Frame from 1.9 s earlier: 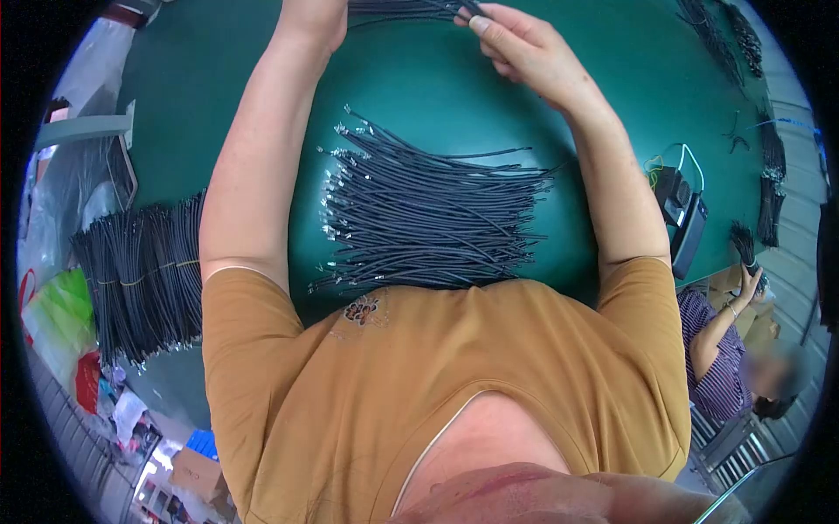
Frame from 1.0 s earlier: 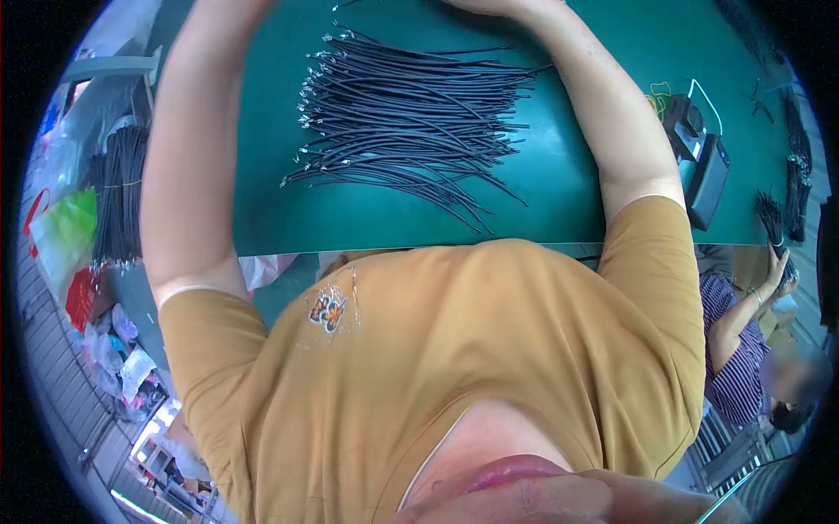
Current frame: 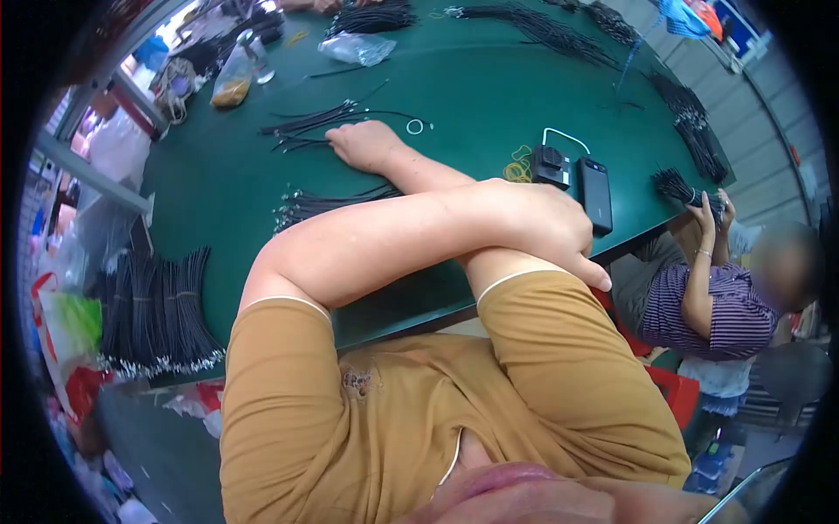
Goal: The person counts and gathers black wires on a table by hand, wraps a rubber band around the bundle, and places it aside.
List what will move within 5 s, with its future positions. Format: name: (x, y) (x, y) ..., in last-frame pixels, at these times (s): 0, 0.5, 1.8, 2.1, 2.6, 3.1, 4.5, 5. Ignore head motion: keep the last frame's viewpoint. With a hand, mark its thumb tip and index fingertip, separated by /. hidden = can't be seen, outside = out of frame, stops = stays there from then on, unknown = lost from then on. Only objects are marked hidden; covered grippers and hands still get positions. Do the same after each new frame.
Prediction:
large pile of black wires: (328, 204) (328, 204) (328, 204) (328, 204) (328, 204) (328, 204) (321, 235) (315, 235)
left hand: (605, 287)/(550, 264) (597, 291)/(518, 247) (596, 303)/(546, 268) (592, 301)/(543, 272) (564, 264)/(520, 238) (333, 316)/(327, 280) (339, 299)/(332, 268) (334, 306)/(327, 287)
right hand: (334, 147)/(334, 141) (336, 146)/(341, 144) (443, 128)/(446, 129) (504, 118)/(505, 121) (344, 150)/(346, 146) (338, 136)/(339, 131) (384, 259)/(377, 244) (375, 257)/(372, 247)

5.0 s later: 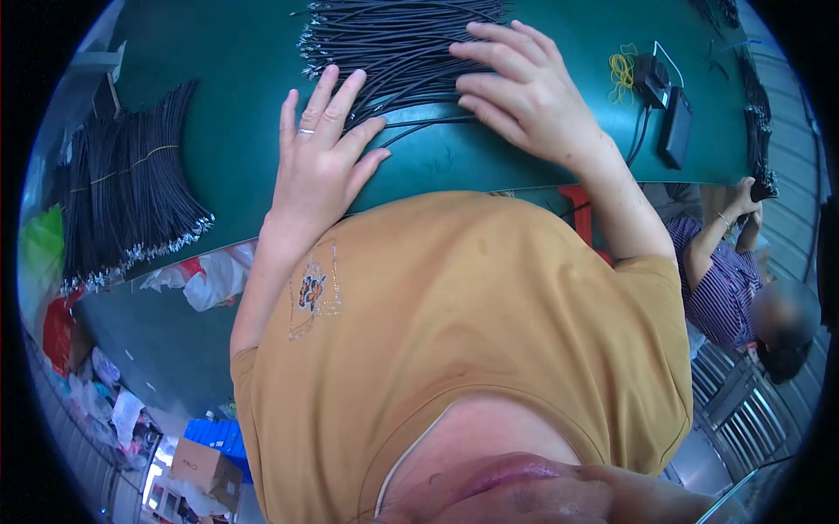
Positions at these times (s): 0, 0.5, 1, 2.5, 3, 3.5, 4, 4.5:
thin bundle of black wires: (400, 126) (402, 140) (414, 151) (414, 148) (414, 151) (412, 151) (422, 146) (424, 147)
left hand: (383, 154)/(379, 128) (365, 146)/(377, 131) (400, 162)/(396, 147) (401, 157)/(395, 133) (396, 160)/(395, 147) (397, 159)/(394, 147) (403, 161)/(411, 147) (420, 155)/(417, 126)
right hand: (468, 102)/(467, 87) (480, 130)/(480, 109) (489, 156)/(490, 138) (492, 127)/(488, 115) (480, 110)/(478, 96) (474, 112)/(471, 102) (506, 94)/(503, 78) (485, 115)/(483, 105)

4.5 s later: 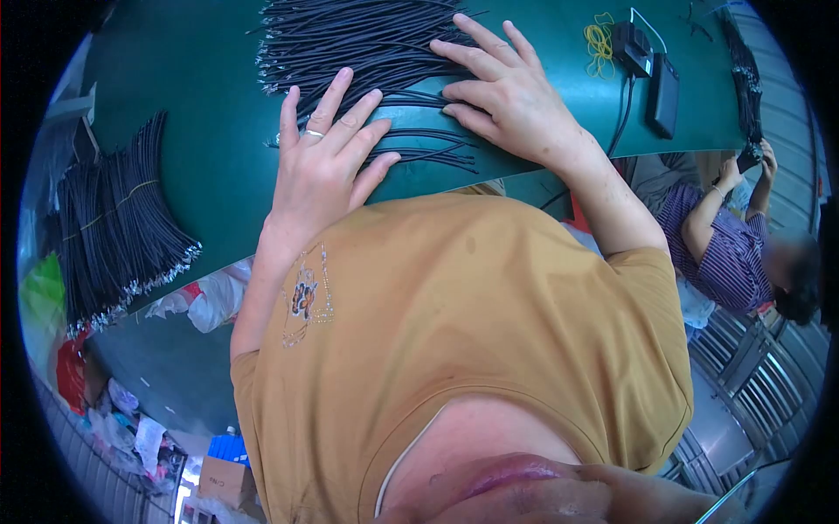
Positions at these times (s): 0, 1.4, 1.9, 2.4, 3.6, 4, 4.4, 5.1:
left hand: (391, 158)/(383, 128) (401, 176)/(386, 136) (389, 173)/(375, 135) (389, 170)/(370, 141) (361, 161)/(348, 159) (372, 191)/(367, 172) (392, 170)/(380, 130) (386, 152)/(360, 127)
right hand: (454, 106)/(451, 96) (467, 119)/(466, 103) (457, 76)/(456, 54) (467, 84)/(466, 69) (580, 54)/(580, 42) (526, 86)/(525, 74) (470, 116)/(473, 99) (435, 91)/(433, 80)

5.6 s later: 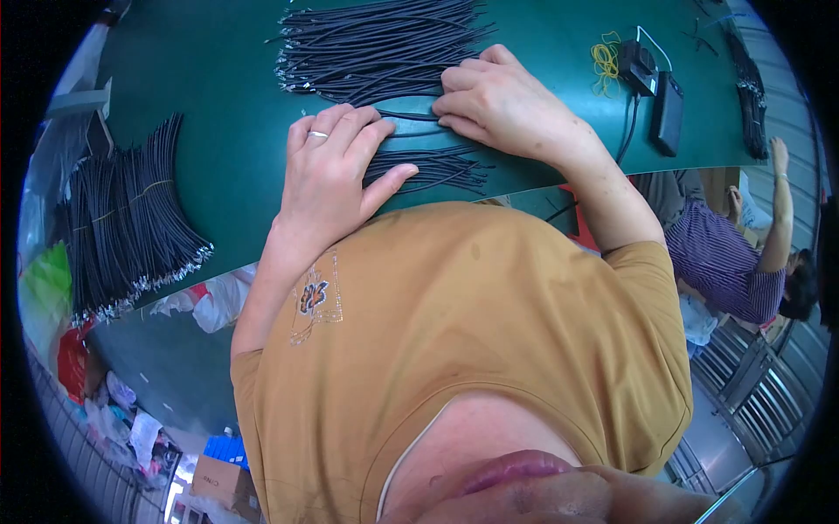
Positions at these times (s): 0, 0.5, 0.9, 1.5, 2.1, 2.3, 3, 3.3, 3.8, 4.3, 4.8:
left hand: (402, 168)/(386, 129) (401, 164)/(384, 133) (400, 163)/(388, 118) (398, 167)/(379, 136) (405, 169)/(381, 143) (407, 171)/(383, 144) (408, 172)/(388, 145) (408, 172)/(388, 145) (404, 172)/(389, 146) (405, 171)/(388, 147) (418, 189)/(399, 134)
right hand: (449, 119)/(446, 109) (450, 108)/(449, 95) (453, 125)/(453, 114) (447, 108)/(456, 102) (453, 107)/(456, 101) (454, 108)/(456, 101) (464, 71)/(463, 59) (463, 67)/(462, 58) (454, 108)/(450, 95) (447, 98)/(449, 85) (444, 105)/(449, 91)

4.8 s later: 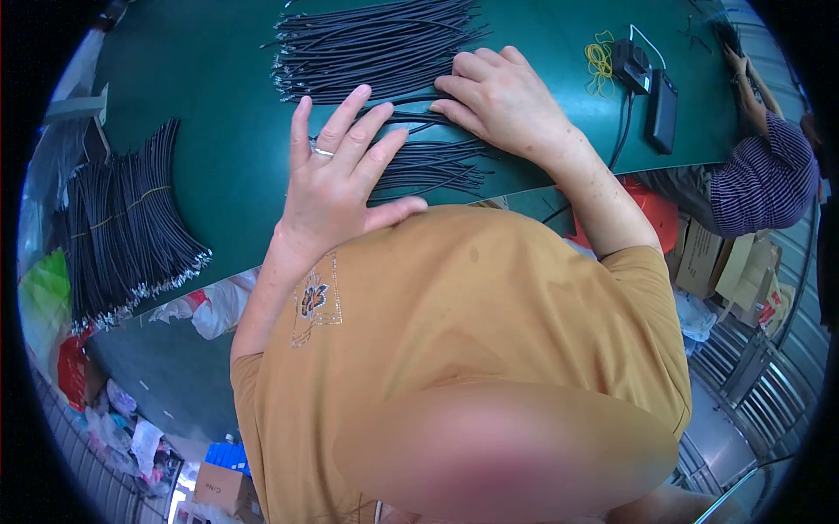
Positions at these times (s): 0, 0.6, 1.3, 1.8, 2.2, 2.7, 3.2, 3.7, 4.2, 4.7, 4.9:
thin bundle of black wires: (404, 164) (407, 147) stops
left hand: (416, 192)/(396, 138) (399, 171)/(396, 133) stops
right hand: (440, 107)/(445, 94) (437, 92)/(439, 82) (447, 110)/(439, 99) (447, 97)/(440, 88) (449, 108)/(438, 96) (436, 90)/(430, 77) (438, 99)/(429, 86) (441, 70)/(434, 57) (441, 86)/(441, 78) (449, 92)/(450, 84) (446, 99)/(446, 90)

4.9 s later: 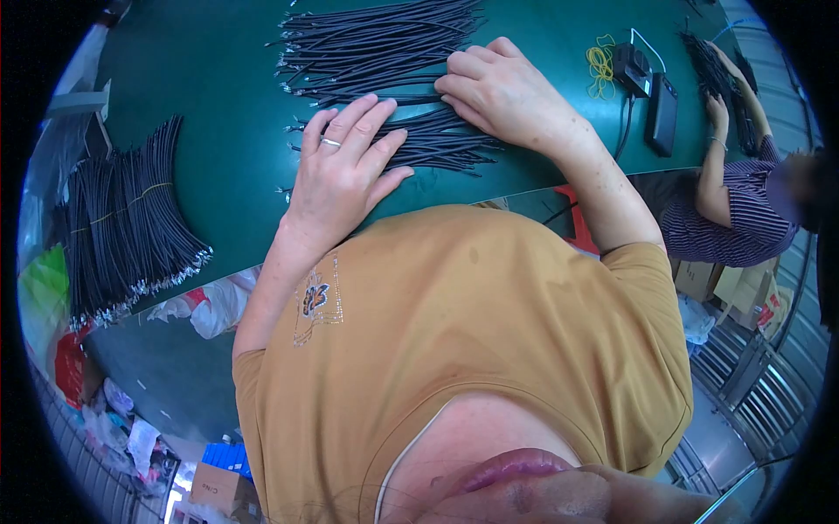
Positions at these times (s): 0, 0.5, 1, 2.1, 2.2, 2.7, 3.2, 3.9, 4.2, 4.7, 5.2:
right hand: (449, 100)/(449, 90) (442, 94)/(443, 79) (412, 96)/(406, 76) (429, 82)/(426, 69) (429, 80)/(429, 66) (435, 93)/(445, 87) (440, 87)/(448, 75) (435, 88)/(432, 81) (436, 75)/(436, 67) (423, 59)/(423, 51) (430, 87)/(431, 80)

